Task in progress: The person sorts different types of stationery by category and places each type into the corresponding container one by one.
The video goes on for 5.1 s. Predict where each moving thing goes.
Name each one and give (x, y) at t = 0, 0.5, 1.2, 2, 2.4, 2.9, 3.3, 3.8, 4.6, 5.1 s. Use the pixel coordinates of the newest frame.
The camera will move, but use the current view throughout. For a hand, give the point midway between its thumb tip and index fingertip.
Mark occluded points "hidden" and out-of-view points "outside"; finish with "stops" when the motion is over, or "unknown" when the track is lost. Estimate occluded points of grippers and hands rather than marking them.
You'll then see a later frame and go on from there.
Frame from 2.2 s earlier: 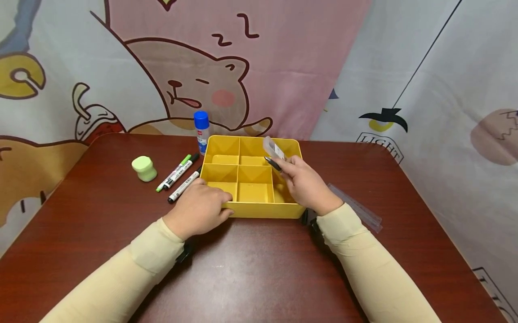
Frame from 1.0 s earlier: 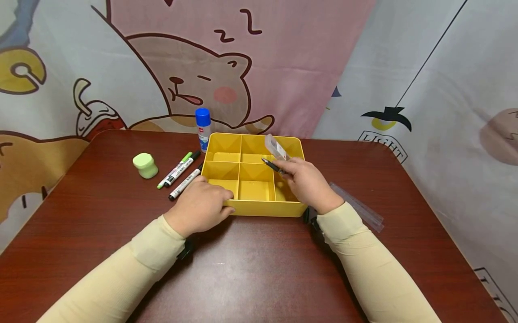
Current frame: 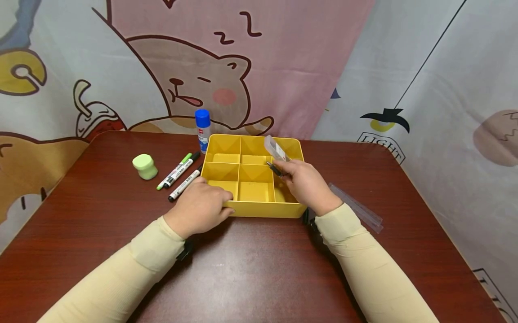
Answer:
black gel pen with clear barrel: (277, 170) (286, 178) stops
blue and black pen: hidden (314, 195) (314, 195) (314, 186) (315, 186) (318, 187) (320, 187) (332, 169) (328, 160) (318, 158)
right hand: (280, 170) (302, 157) (318, 181) (316, 190) (317, 191) (325, 199) (328, 198) (338, 182) (331, 169) (319, 165)

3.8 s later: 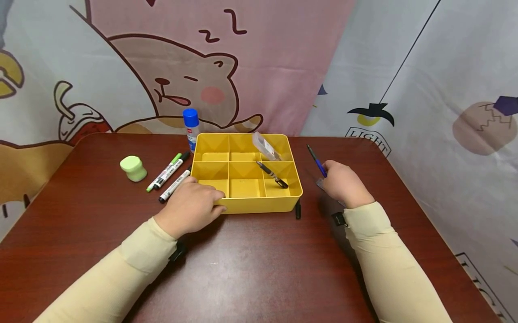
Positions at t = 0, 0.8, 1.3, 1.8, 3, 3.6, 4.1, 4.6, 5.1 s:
blue and black pen: (320, 164) (315, 155) (305, 154) (288, 160) (276, 175) stops
right hand: (327, 177) (320, 164) (307, 161) (292, 166) (279, 179) stops

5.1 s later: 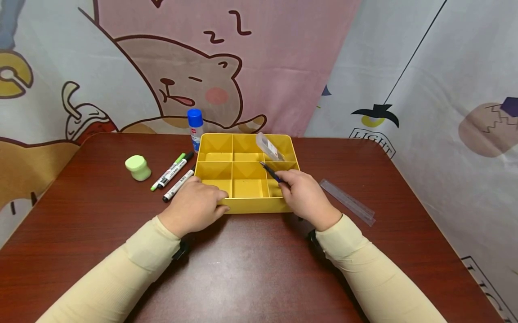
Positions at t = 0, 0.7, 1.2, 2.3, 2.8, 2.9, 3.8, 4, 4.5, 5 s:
blue and black pen: (277, 178) (275, 178) (275, 180) (274, 189) stops
right hand: (279, 180) (278, 182) (277, 182) (276, 184) (282, 177) (287, 172) (309, 177) (307, 180) (302, 186) (300, 191)

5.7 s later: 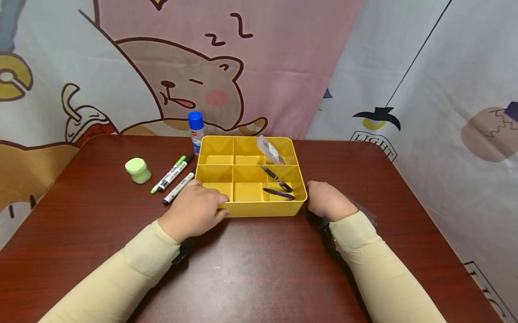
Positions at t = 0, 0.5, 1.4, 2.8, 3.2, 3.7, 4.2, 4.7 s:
solid black pen: hidden hidden (308, 182) (311, 170) (311, 165) (307, 160) (296, 157) (289, 161)
right hand: (313, 199) (315, 200) (316, 192) (319, 179) (317, 171) (309, 162) (300, 161) (295, 163)

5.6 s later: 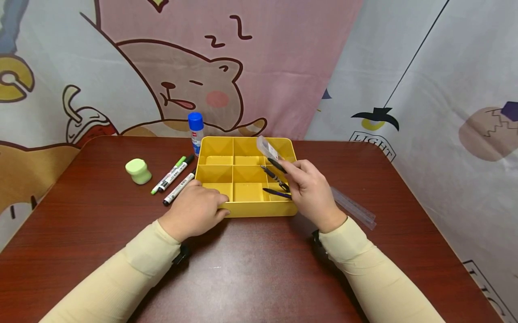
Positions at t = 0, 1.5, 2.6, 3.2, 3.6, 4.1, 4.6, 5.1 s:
solid black pen: (278, 167) (275, 173) (272, 179) stops
right hand: (285, 169) (280, 177) (279, 183) stops

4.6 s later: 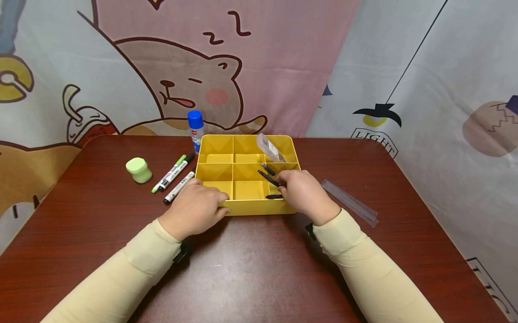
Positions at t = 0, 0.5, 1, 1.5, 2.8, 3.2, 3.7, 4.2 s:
right hand: (279, 185) (279, 182) (304, 164) (337, 182) (340, 196) stops

